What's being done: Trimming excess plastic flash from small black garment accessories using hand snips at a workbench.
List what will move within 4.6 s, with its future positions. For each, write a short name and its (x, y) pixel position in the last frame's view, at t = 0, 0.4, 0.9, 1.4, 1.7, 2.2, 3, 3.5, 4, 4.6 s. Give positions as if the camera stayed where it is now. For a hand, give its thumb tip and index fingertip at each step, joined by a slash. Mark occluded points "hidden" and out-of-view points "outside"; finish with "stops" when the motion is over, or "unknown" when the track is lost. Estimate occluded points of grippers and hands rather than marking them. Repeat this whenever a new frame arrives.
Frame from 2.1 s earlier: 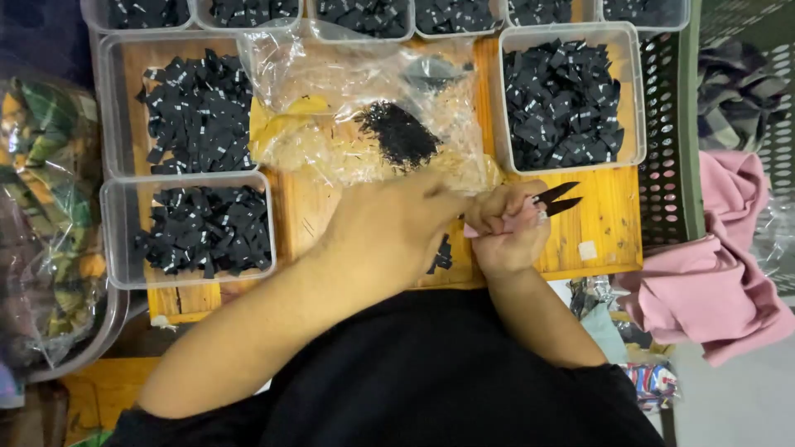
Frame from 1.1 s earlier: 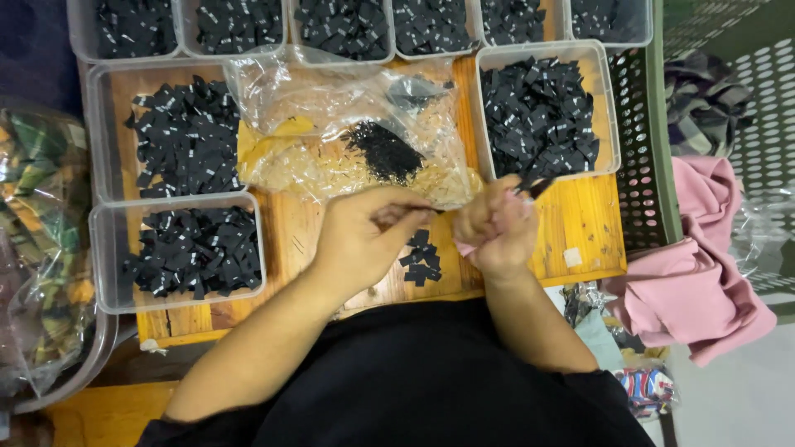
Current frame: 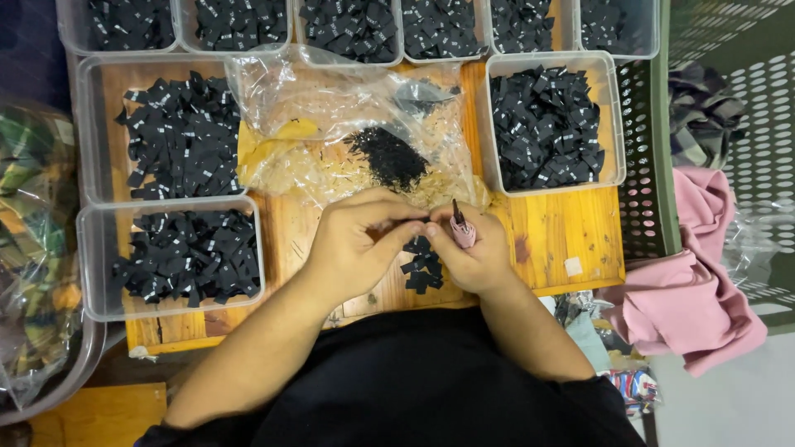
thread snips with pink-wrapped handle: (462, 230) (436, 221) (430, 224) (427, 226) stops
small black fabric label: (422, 220) (404, 198) (406, 206) (404, 210) stops
left hand: (418, 224)/(425, 213) (396, 204)/(399, 191) (398, 203)/(402, 195) (400, 210)/(402, 202) (401, 210)/(401, 202) (399, 208)/(398, 201) (399, 211)/(398, 202) (394, 209)/(395, 202) (393, 210)/(394, 203) (400, 213)/(399, 205)
right hand: (426, 223)/(427, 221) (447, 221)/(424, 234) (431, 224)/(425, 226) stops

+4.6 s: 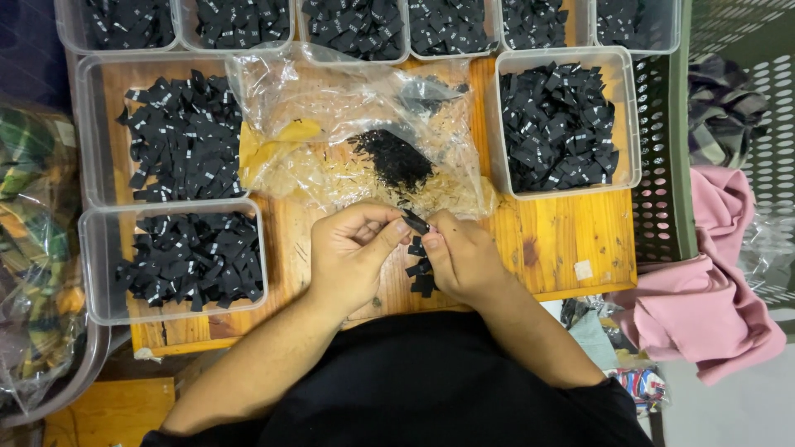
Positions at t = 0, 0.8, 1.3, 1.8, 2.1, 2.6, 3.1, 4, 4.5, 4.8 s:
thread snips with pink-wrapped handle: (427, 231) (438, 222) (470, 226) (463, 234) (454, 234) (465, 228) (472, 225) (431, 233) stops
small black fabric label: (406, 219) (407, 210) (410, 215) (418, 224) (417, 222) (420, 234) (421, 223) (410, 222) stops
left hand: (405, 220)/(404, 212) (401, 215)/(404, 207) (407, 228)/(412, 205) (413, 231)/(416, 194) (410, 225)/(410, 190) (412, 242)/(415, 194) (420, 231)/(425, 214) (406, 224)/(411, 216) (410, 226)/(413, 220) (410, 226)/(413, 222)
right hand: (433, 232)/(426, 236) (451, 222)/(434, 239) (443, 220)/(443, 213) (433, 224)/(427, 214) (424, 232)/(424, 229) (429, 232)/(426, 225) (436, 221)/(430, 215) (430, 235)/(423, 231) stops

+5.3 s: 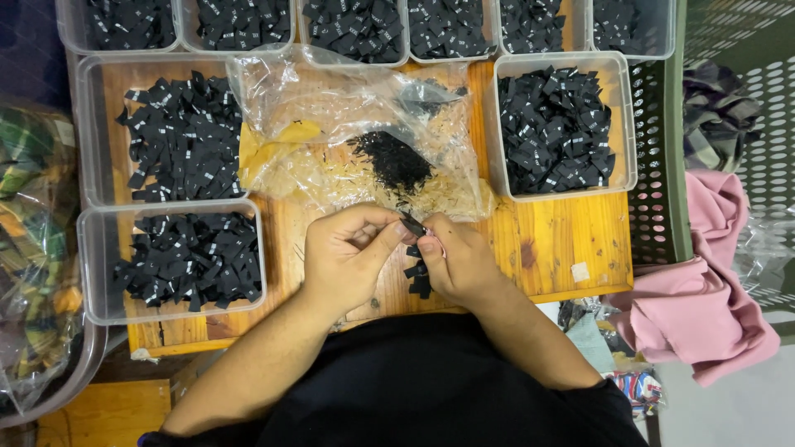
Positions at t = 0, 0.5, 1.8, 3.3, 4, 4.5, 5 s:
thread snips with pink-wrapped handle: (424, 232) (423, 229) (423, 224) (472, 228) (470, 236) (469, 239) (498, 223)
left hand: (402, 225)/(407, 221) (401, 221)/(406, 221) (398, 214)/(402, 205) (378, 220)/(404, 210) (100, 25)/(109, 7) (121, 53)/(144, 36) unknown
right hand: (426, 237)/(423, 236) (426, 235)/(422, 236) (428, 226)/(422, 232) (498, 227)/(451, 231) (489, 242)/(460, 245) (483, 243)/(458, 246) (478, 222)/(472, 235)

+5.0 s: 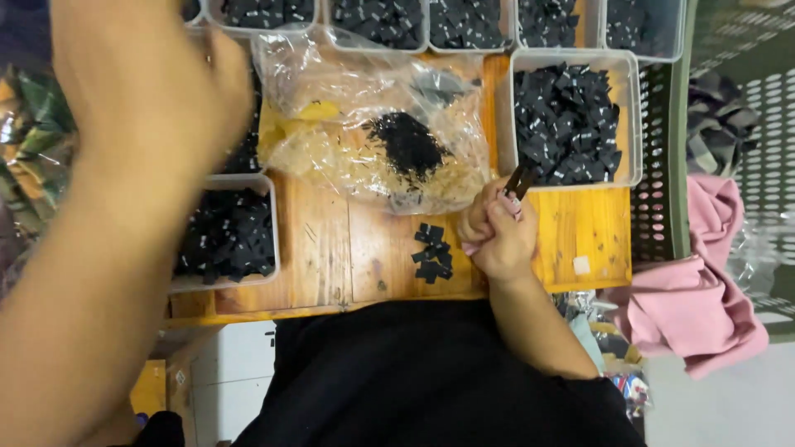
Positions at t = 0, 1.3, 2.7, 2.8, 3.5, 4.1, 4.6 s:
thread snips with pink-wrapped handle: (509, 201) (500, 204) (473, 207) (474, 206) (457, 201) (441, 208) (440, 208)
small black fabric label: hidden (431, 235) (426, 216) (426, 214) (428, 186) stops
right hand: (490, 200)/(484, 211) (480, 206)/(468, 206) (438, 206)/(433, 199) (440, 205)/(436, 201) (469, 203)/(438, 210) (449, 210)/(432, 211) (449, 209)/(433, 218)

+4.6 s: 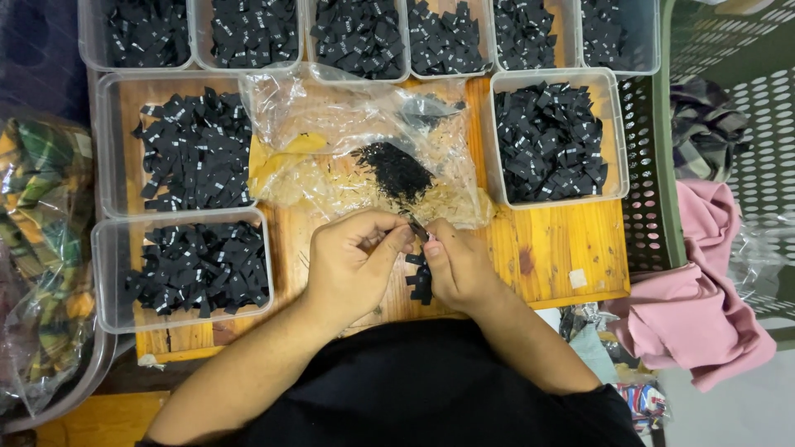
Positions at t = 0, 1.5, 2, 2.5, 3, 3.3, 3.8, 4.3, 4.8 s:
thread snips with pink-wrapped handle: (427, 237) (443, 227) (442, 234) (444, 234) (453, 238) (459, 236) (471, 231) (463, 235) (438, 232)
small black fabric label: (412, 226) (402, 215) (404, 211) (404, 212) (414, 222) (422, 224) (432, 218) (407, 228) (415, 224)
left hand: (408, 226)/(414, 230) (390, 215)/(406, 208) (402, 218)/(406, 205) (406, 222)/(403, 205) (412, 222)/(405, 202) (417, 225)/(408, 202) (418, 228)/(416, 207) (405, 232)/(400, 221) (403, 226)/(409, 222)
right hand: (435, 239)/(421, 246) (457, 223)/(437, 250) (453, 231)/(435, 254) (456, 232)/(437, 254) (421, 236)/(428, 223) (428, 229)/(431, 224) (441, 228)/(437, 225) (441, 233)/(432, 222) (449, 235)/(423, 240)

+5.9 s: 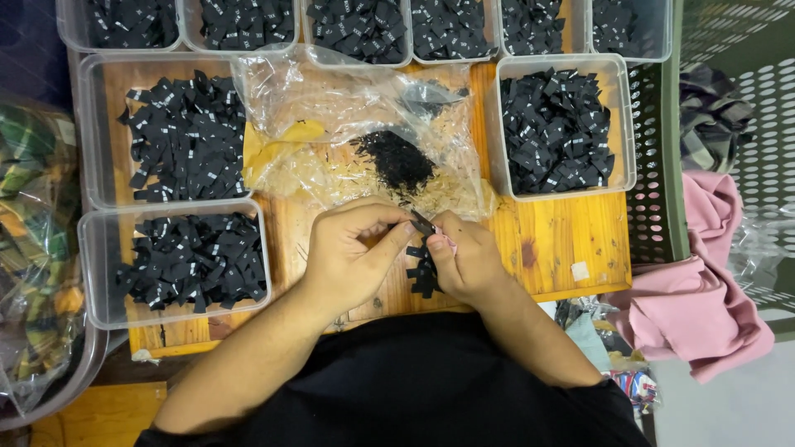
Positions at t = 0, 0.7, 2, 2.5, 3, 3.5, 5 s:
thread snips with pink-wrapped handle: (435, 231) (429, 231) (451, 231) (454, 236) (448, 228) (467, 235) (430, 236)
small black fabric label: (414, 220) (407, 220) (408, 206) (388, 202) (405, 210) (429, 230) (414, 225)
left hand: (414, 223)/(417, 225) (408, 224)/(409, 230) (399, 212)/(400, 192) (395, 214)/(394, 180) (397, 213)/(398, 192) (423, 234)/(420, 209) (407, 225)/(412, 216)
right hand: (437, 233)/(431, 239) (433, 233)/(429, 242) (437, 239)/(438, 224) (431, 235)/(426, 233) (444, 235)/(428, 228) (433, 228)/(433, 225) (435, 236)/(425, 240)

